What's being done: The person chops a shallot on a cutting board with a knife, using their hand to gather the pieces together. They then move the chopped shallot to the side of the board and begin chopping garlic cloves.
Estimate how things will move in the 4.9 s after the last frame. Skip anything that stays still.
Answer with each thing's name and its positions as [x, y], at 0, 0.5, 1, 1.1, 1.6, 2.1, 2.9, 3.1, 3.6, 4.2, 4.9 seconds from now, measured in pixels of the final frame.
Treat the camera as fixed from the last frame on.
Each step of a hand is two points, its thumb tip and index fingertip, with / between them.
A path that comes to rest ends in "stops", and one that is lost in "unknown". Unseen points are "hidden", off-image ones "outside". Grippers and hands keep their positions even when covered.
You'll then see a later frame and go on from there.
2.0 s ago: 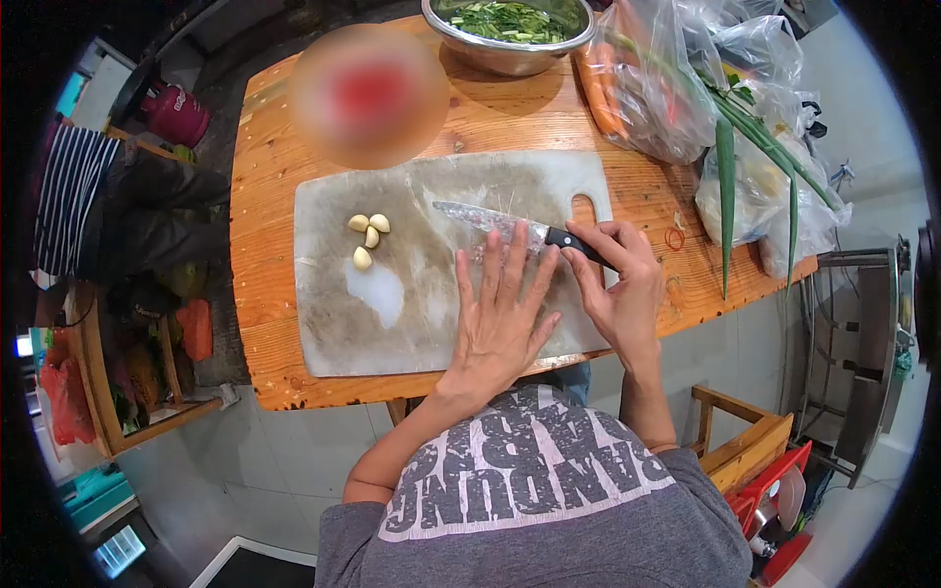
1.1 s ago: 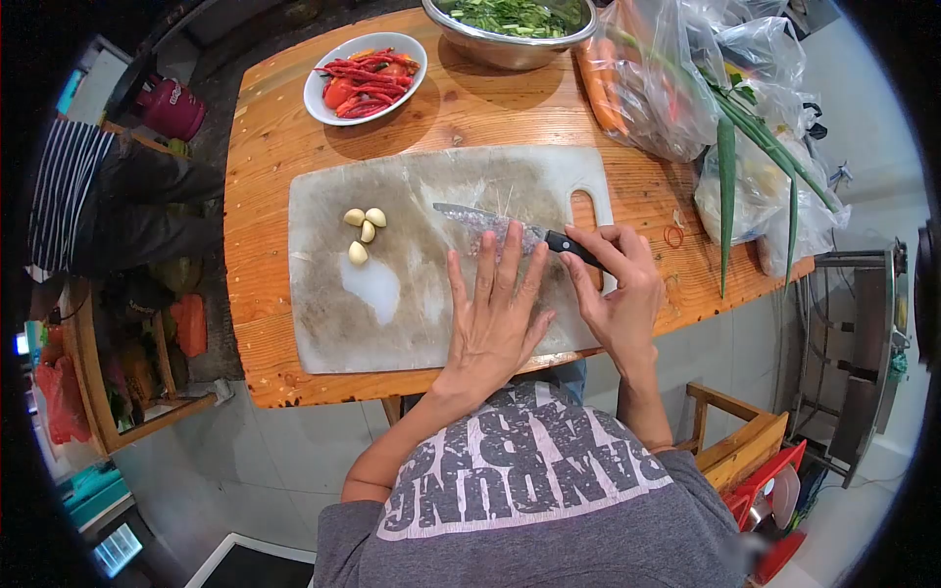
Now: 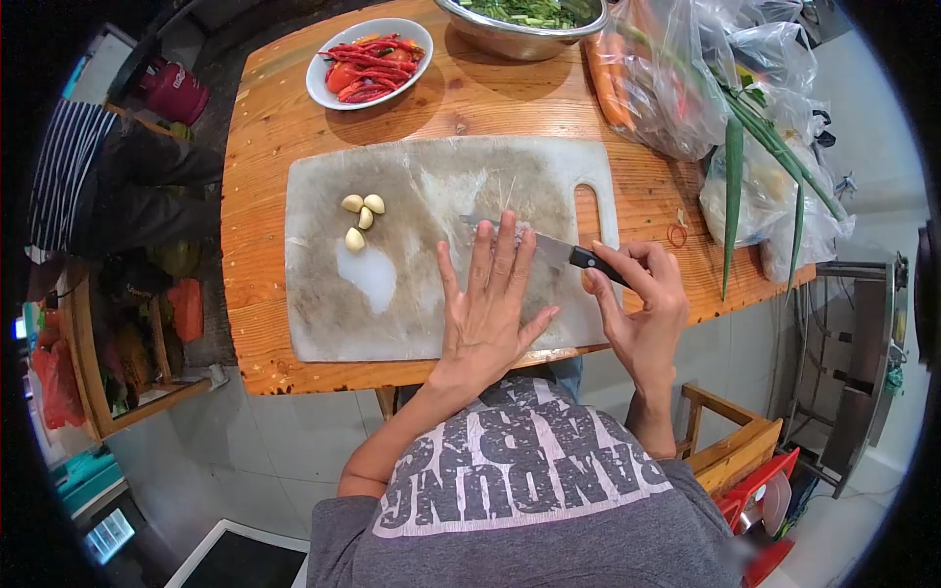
black-handled kitchen knife: [553, 248] [589, 263] [610, 257] [610, 254] [608, 249] [607, 246] [583, 249] [562, 250] [538, 250] [537, 251] [561, 243]
left hand: [552, 310]/[533, 230] [545, 307]/[513, 224] [532, 285]/[509, 224] [530, 284]/[509, 222] [530, 289]/[511, 221] [527, 293]/[507, 219] [512, 279]/[497, 205] [537, 303]/[544, 236] [550, 315]/[552, 248] [554, 316]/[547, 244] [540, 297]/[526, 223]
right hand: [594, 274]/[601, 245] [632, 290]/[641, 260] [649, 286]/[657, 260] [649, 284]/[657, 258] [646, 274]/[656, 253] [644, 271]/[653, 249] [625, 270]/[627, 249] [608, 269]/[602, 252] [595, 261]/[575, 256] [587, 268]/[571, 257] [614, 264]/[598, 251]

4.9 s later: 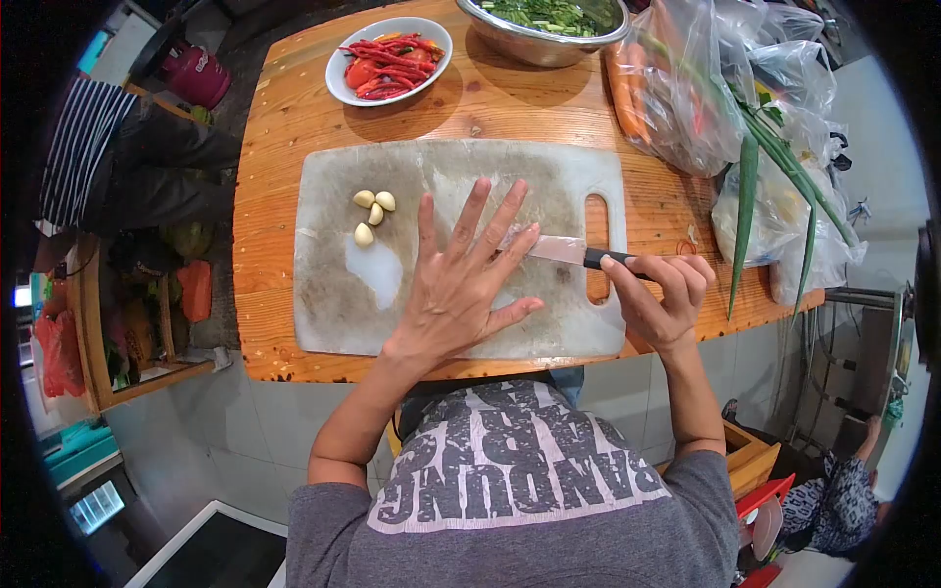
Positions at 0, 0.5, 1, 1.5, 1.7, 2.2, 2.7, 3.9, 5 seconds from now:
black-handled kitchen knife: [568, 251] [629, 259] [567, 241] [539, 235] [528, 241] [529, 242] [560, 225] [574, 228] [492, 316]
left hand: [543, 304]/[534, 230] [515, 283]/[513, 229] [506, 254]/[514, 241] [512, 262]/[519, 246] [518, 266]/[530, 248] [519, 253]/[531, 244] [497, 257]/[509, 244] [475, 243]/[488, 224] [323, 241]/[327, 210]
right hand: [619, 276]/[603, 262] [671, 278]/[676, 268] [610, 265]/[605, 256] [578, 260]/[581, 245] [571, 265]/[576, 248] [561, 265]/[566, 249] [589, 257]/[601, 234] [590, 272]/[601, 253] [534, 344]/[525, 316]

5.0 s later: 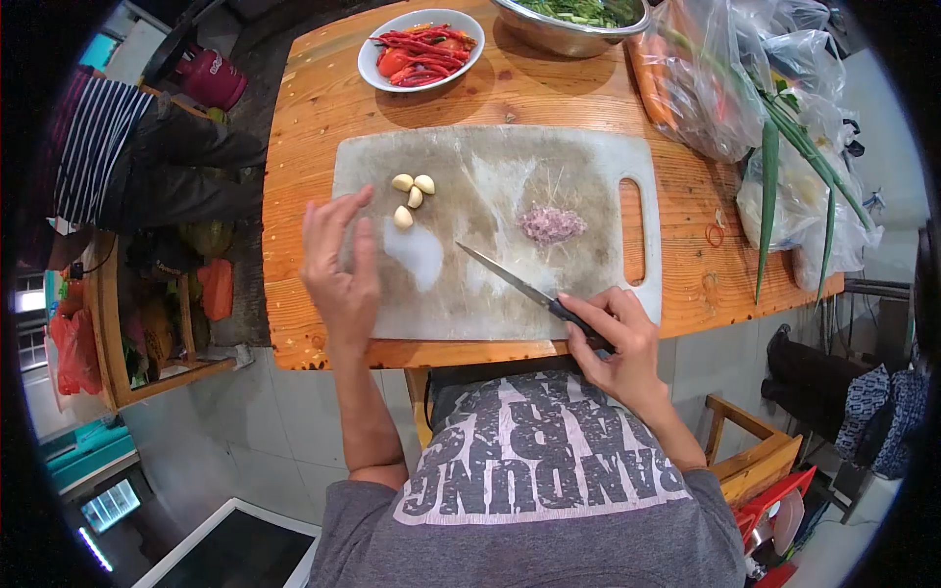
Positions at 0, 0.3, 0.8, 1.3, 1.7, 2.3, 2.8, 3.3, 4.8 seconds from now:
black-handled kitchen knife: [535, 295] [571, 266] [585, 272] [605, 273] [590, 292] [590, 304] [613, 285] [610, 274] [622, 268]
left hand: [365, 221]/[370, 189] [321, 251]/[326, 222] [370, 285]/[361, 246] [466, 221]/[552, 215] [458, 220]/[554, 216] [561, 298]/[538, 199] [556, 293]/[534, 203] [482, 253]/[525, 204] [393, 267]/[460, 196]
right hand: [576, 323]/[569, 294] [603, 305]/[602, 273] [616, 312]/[617, 280] [631, 318]/[641, 284] [619, 326]/[626, 292] [622, 338]/[629, 306] [634, 323]/[644, 289] [632, 320]/[641, 287] [643, 312]/[649, 281]

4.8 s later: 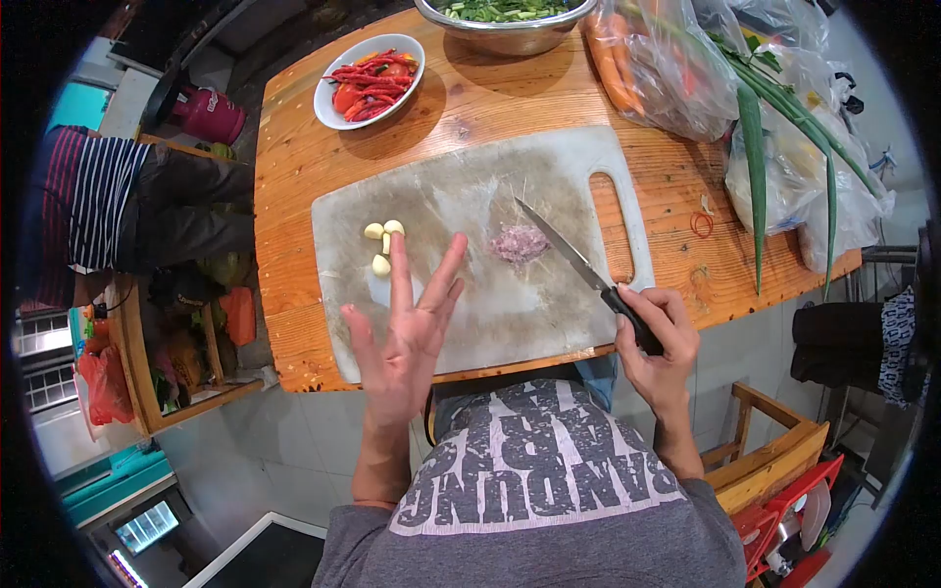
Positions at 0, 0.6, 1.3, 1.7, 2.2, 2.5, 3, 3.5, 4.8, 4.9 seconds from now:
black-handled kitchen knife: [590, 276] [600, 279] [594, 279] [599, 271] [594, 229] [570, 259] [549, 284] [554, 282] [524, 251] [522, 252]
left hand: [325, 313]/[404, 228] [316, 269]/[296, 210] [352, 111]/[321, 11] [350, 207]/[334, 149] [354, 229]/[325, 174] [362, 233]/[322, 180] [446, 252]/[456, 190] [452, 267]/[476, 209] [438, 249]/[461, 191] [438, 247]/[461, 189]
right hand: [618, 320]/[619, 288] [625, 319]/[629, 289] [620, 319]/[626, 300] [615, 315]/[623, 293] [615, 269]/[619, 241] [598, 306]/[598, 272] [584, 326]/[573, 294] [584, 319]/[573, 286] [560, 294]/[540, 259] [560, 294]/[539, 260]

